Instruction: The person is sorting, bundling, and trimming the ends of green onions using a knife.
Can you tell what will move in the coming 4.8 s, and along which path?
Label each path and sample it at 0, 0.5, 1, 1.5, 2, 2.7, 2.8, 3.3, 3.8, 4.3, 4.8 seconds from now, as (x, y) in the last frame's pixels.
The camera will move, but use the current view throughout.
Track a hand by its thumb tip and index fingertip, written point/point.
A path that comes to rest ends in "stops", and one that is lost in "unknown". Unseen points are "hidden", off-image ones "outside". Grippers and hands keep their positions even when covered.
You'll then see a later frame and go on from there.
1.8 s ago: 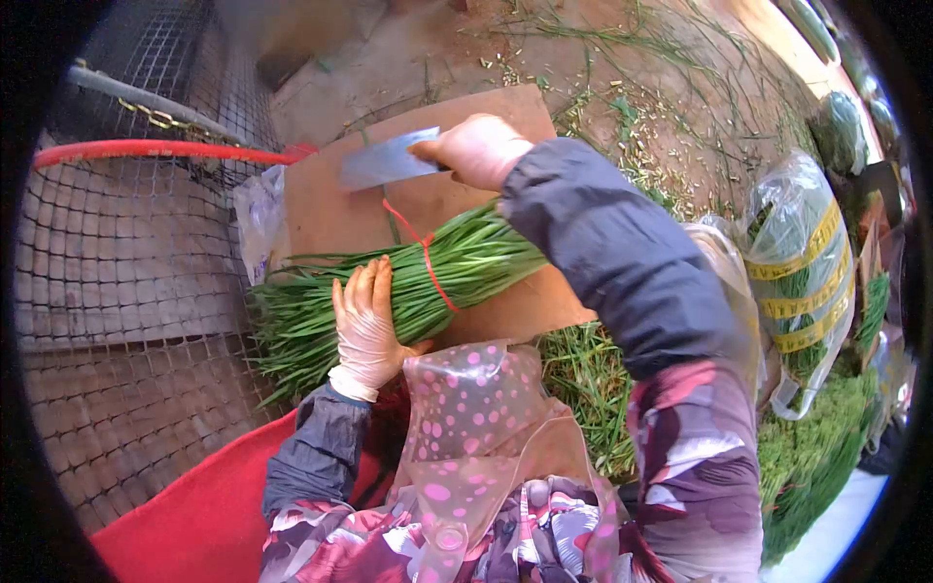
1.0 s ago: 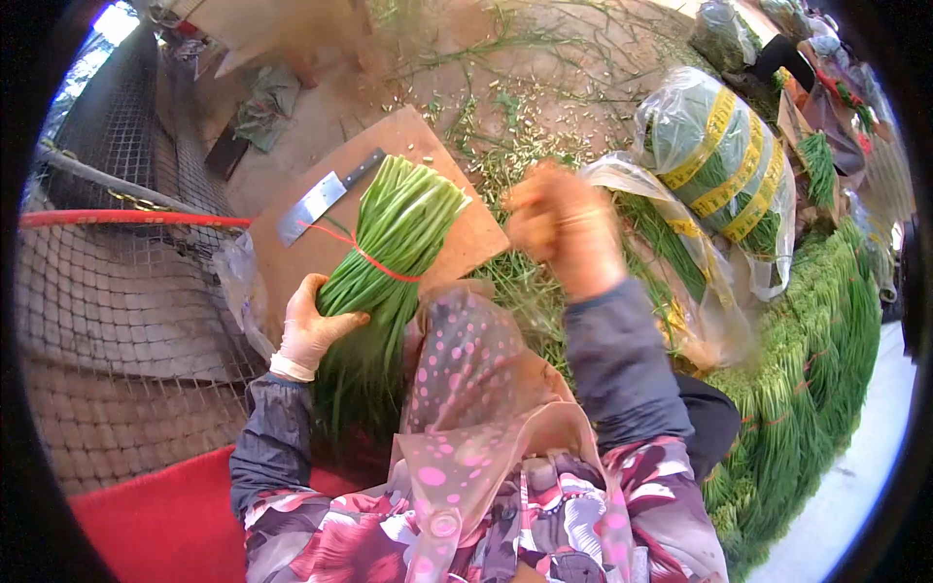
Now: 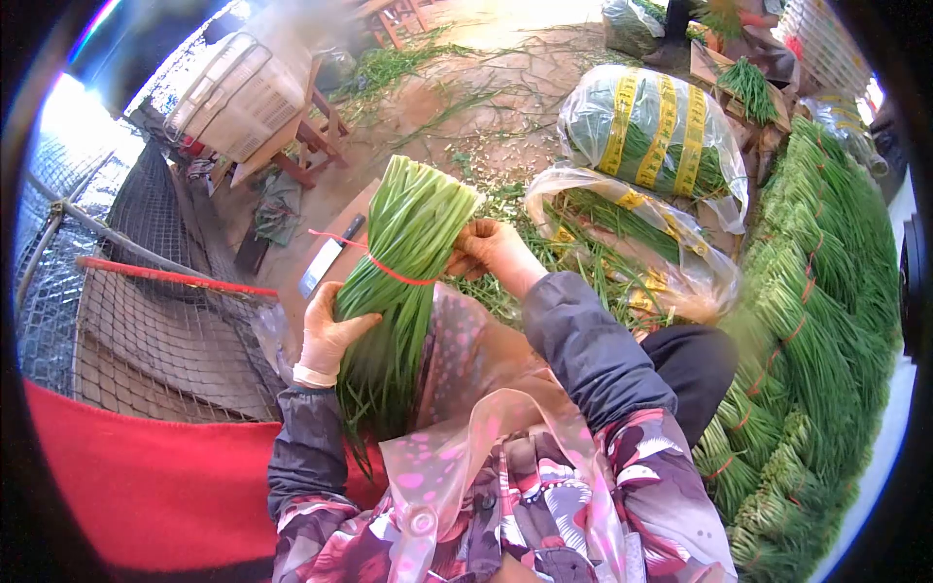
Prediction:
green onion bundle tied with red string: (397, 284) (390, 286) (396, 315) (437, 344) (599, 223) (573, 201) (654, 220) (894, 366) (803, 370) stops
left hand: (376, 318)/(356, 293) (371, 325)/(350, 297) (380, 380)/(356, 348) (399, 337)/(422, 320) (499, 278)/(525, 267) (526, 195)/(548, 198) (606, 219)/(619, 196) (719, 250)/(712, 184) (571, 276)/(567, 260) (528, 294)/(526, 275) (429, 265)/(423, 242)
right hand: (451, 241)/(452, 248) (590, 153)/(588, 155) (559, 241)/(520, 274) (500, 328)/(469, 346) (607, 302)/(604, 254) (676, 291)/(659, 260) (683, 282)/(660, 239) unknown

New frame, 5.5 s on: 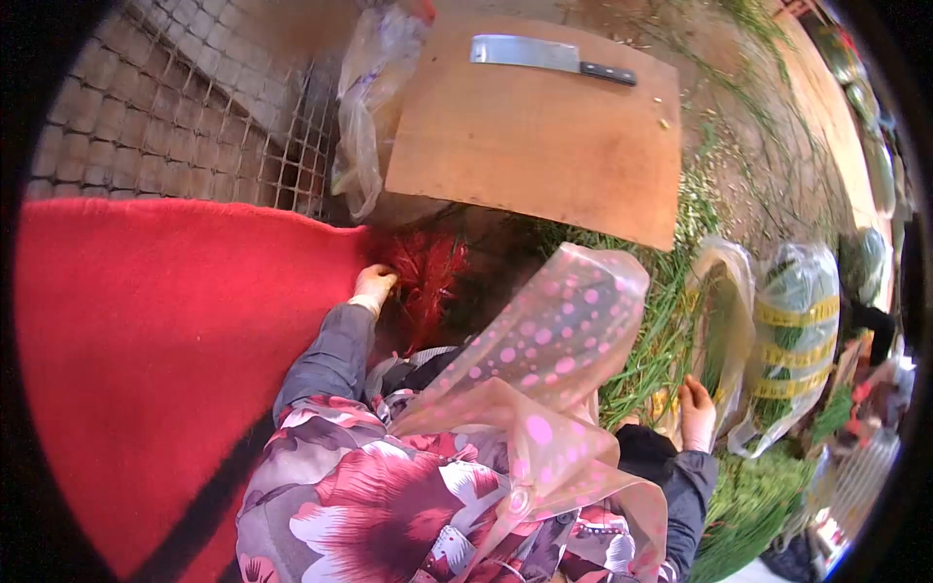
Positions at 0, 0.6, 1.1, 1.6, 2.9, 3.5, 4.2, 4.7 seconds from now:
loose red tie string: hidden hidden (582, 188) (567, 136) (631, 175) stops
open clear plastic bag with yellow tape: (719, 328) (719, 328) (719, 328) (729, 355) (739, 339) (725, 313) (728, 381) (728, 381)
loose bunch of green onions: (717, 324) (717, 324) (717, 324) (717, 324) (709, 328) (755, 379) (739, 468) (710, 503)
left hand: (400, 268)/(395, 265) (446, 225)/(440, 214) (628, 100)/(622, 105) (606, 81)/(602, 62) (756, 327)/(757, 320) (748, 273)/(755, 266) (708, 411)/(705, 365) (684, 557)/(660, 542)
right hand: (675, 389)/(679, 381) (622, 415)/(624, 407) (640, 391)/(641, 381) (695, 417)/(694, 414) (719, 348)/(729, 350) (763, 421)/(768, 403) (723, 523)/(734, 494) (712, 525)/(723, 499)

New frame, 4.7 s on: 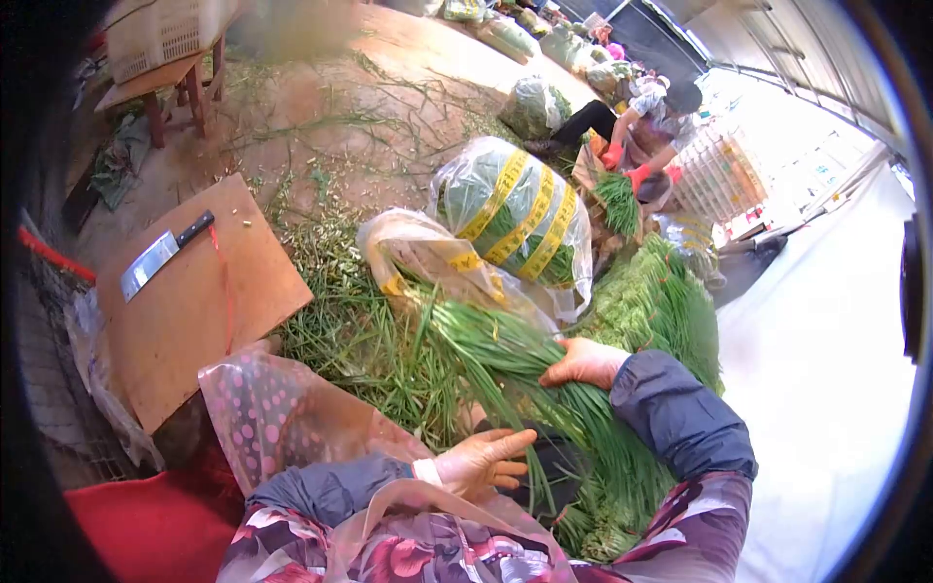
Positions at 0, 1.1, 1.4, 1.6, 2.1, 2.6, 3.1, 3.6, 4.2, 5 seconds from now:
loose bunch of green onions: (539, 372) (488, 445) (440, 438) (448, 424) (500, 322) (496, 364) (501, 341) (458, 388) (348, 411) (343, 416)
left hand: (531, 430)/(528, 441) (458, 406)/(479, 411) (407, 403)/(438, 415) (422, 394)/(459, 411) (483, 396)/(486, 367) (460, 387)/(459, 361) (476, 432)/(462, 382) (390, 497)/(395, 431) (309, 501)/(297, 454) (313, 511)/(306, 462)
right hand: (541, 383)/(535, 358) (491, 472)/(499, 418) (441, 458)/(446, 423) (463, 466)/(458, 429) (584, 371)/(550, 336) (505, 392)/(474, 363) (506, 357)/(485, 339) (561, 323)/(537, 306) (451, 392)/(451, 336) (431, 351)/(419, 347)

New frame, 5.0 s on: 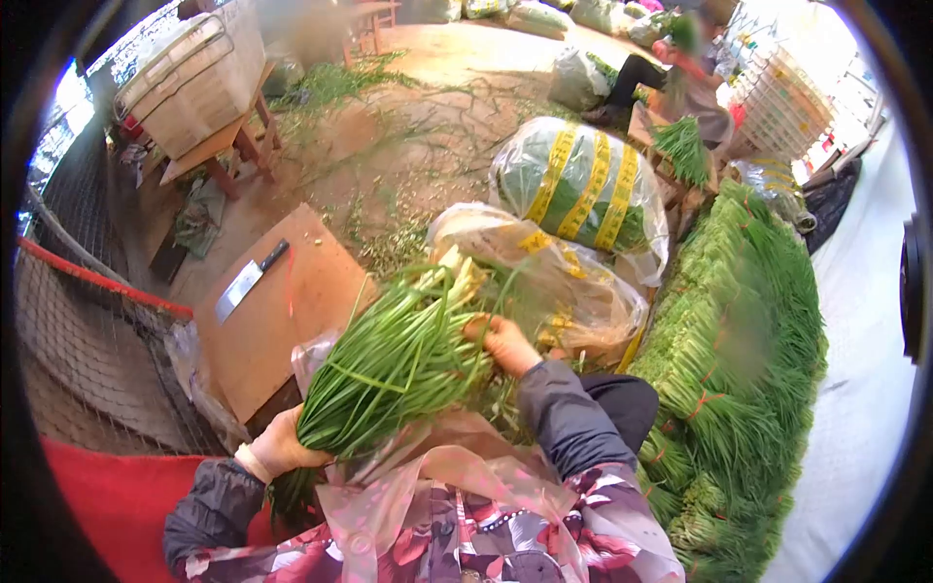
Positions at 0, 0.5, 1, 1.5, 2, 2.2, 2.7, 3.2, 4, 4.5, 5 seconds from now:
loose bunch of green onions: (386, 372) (391, 352) (370, 355) (370, 375) (370, 415) (366, 412) (359, 416) (328, 415) (369, 430) (400, 427) (368, 376)
left hand: (346, 450)/(349, 409) (357, 434)/(358, 394) (322, 419)/(315, 387) (308, 431)/(316, 391) (316, 429)/(341, 400) (320, 431)/(347, 405) (317, 423)/(344, 403) (296, 421)/(320, 390) (323, 444)/(320, 425) (330, 462)/(329, 433) (344, 466)/(347, 436)
right hand: (478, 312)/(472, 311) (459, 318)/(458, 292) (622, 255)/(611, 240) (487, 302)/(486, 305) (435, 367)/(440, 367) (450, 386)/(452, 382) (442, 358)/(459, 376) (405, 406)/(380, 393) (442, 433)/(430, 414) (565, 329)/(561, 316) (479, 317)/(489, 282)

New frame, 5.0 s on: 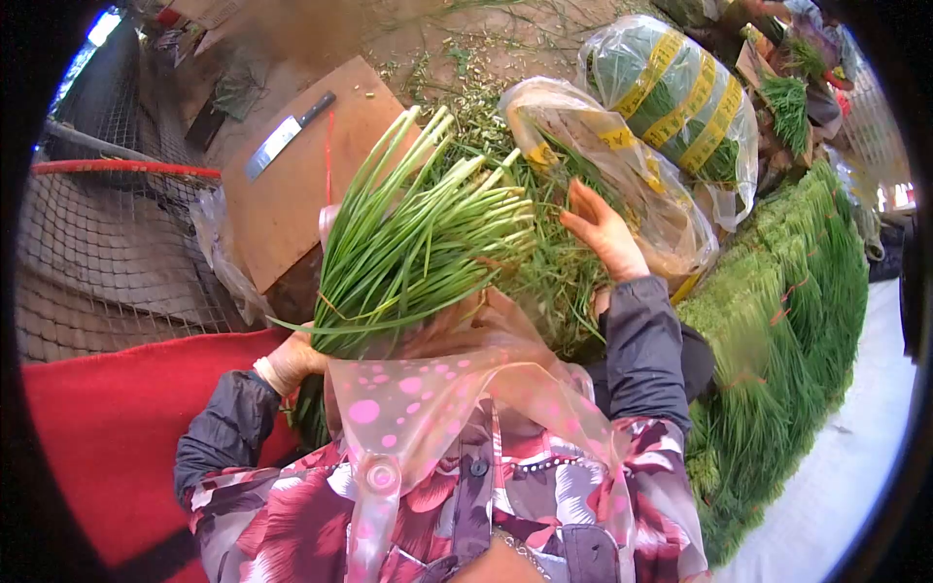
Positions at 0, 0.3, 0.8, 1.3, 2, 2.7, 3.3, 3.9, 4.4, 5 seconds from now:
loose bunch of green onions: (401, 262) (416, 260) (416, 261) (417, 260) (418, 252) (444, 265) (442, 214) (525, 230) (543, 203) (511, 272)
left hand: (356, 370)/(365, 332) (370, 371)/(378, 328) (386, 364)/(395, 333) (377, 363)/(391, 330) (381, 358)/(391, 332) (396, 375)/(406, 346) (424, 336)/(422, 281) (488, 367)/(470, 282) (524, 338)/(495, 221) (401, 343)/(412, 291)
right hand: (548, 212)/(566, 173) (607, 156)/(600, 164) (484, 239)/(485, 237) (530, 216)/(538, 197) (606, 277)/(621, 265) (698, 175)/(690, 170) (560, 244)/(474, 216) (552, 240)/(495, 219) (543, 237)/(507, 207) (672, 178)/(617, 135)

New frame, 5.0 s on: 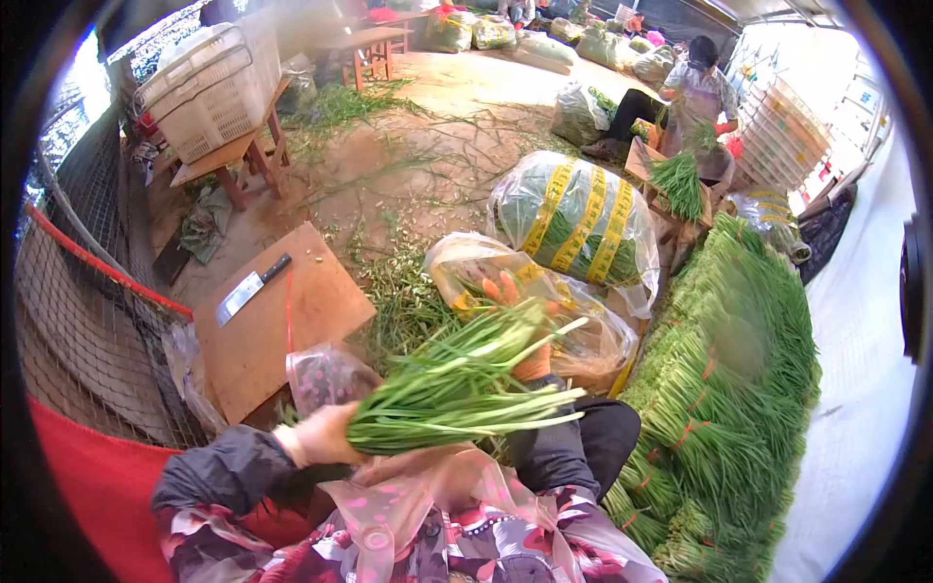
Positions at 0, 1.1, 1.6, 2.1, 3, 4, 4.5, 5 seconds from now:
loose bunch of green onions: (437, 391) (356, 381) (363, 377) (344, 379) (373, 382) (359, 397) (360, 392) (358, 388)
left hand: (360, 450)/(365, 411) (323, 427)/(310, 400) (325, 435)/(306, 395) (308, 429)/(292, 396) (320, 433)/(310, 393) (307, 436)/(299, 399) (310, 434)/(304, 399) (311, 445)/(301, 402)
right hand: (542, 296)/(500, 276) (389, 385)/(408, 363) (428, 348)/(418, 343) (514, 367)/(523, 349) (412, 363)/(418, 355) (479, 306)/(487, 309) (406, 357)/(433, 337) (404, 347)/(420, 323)

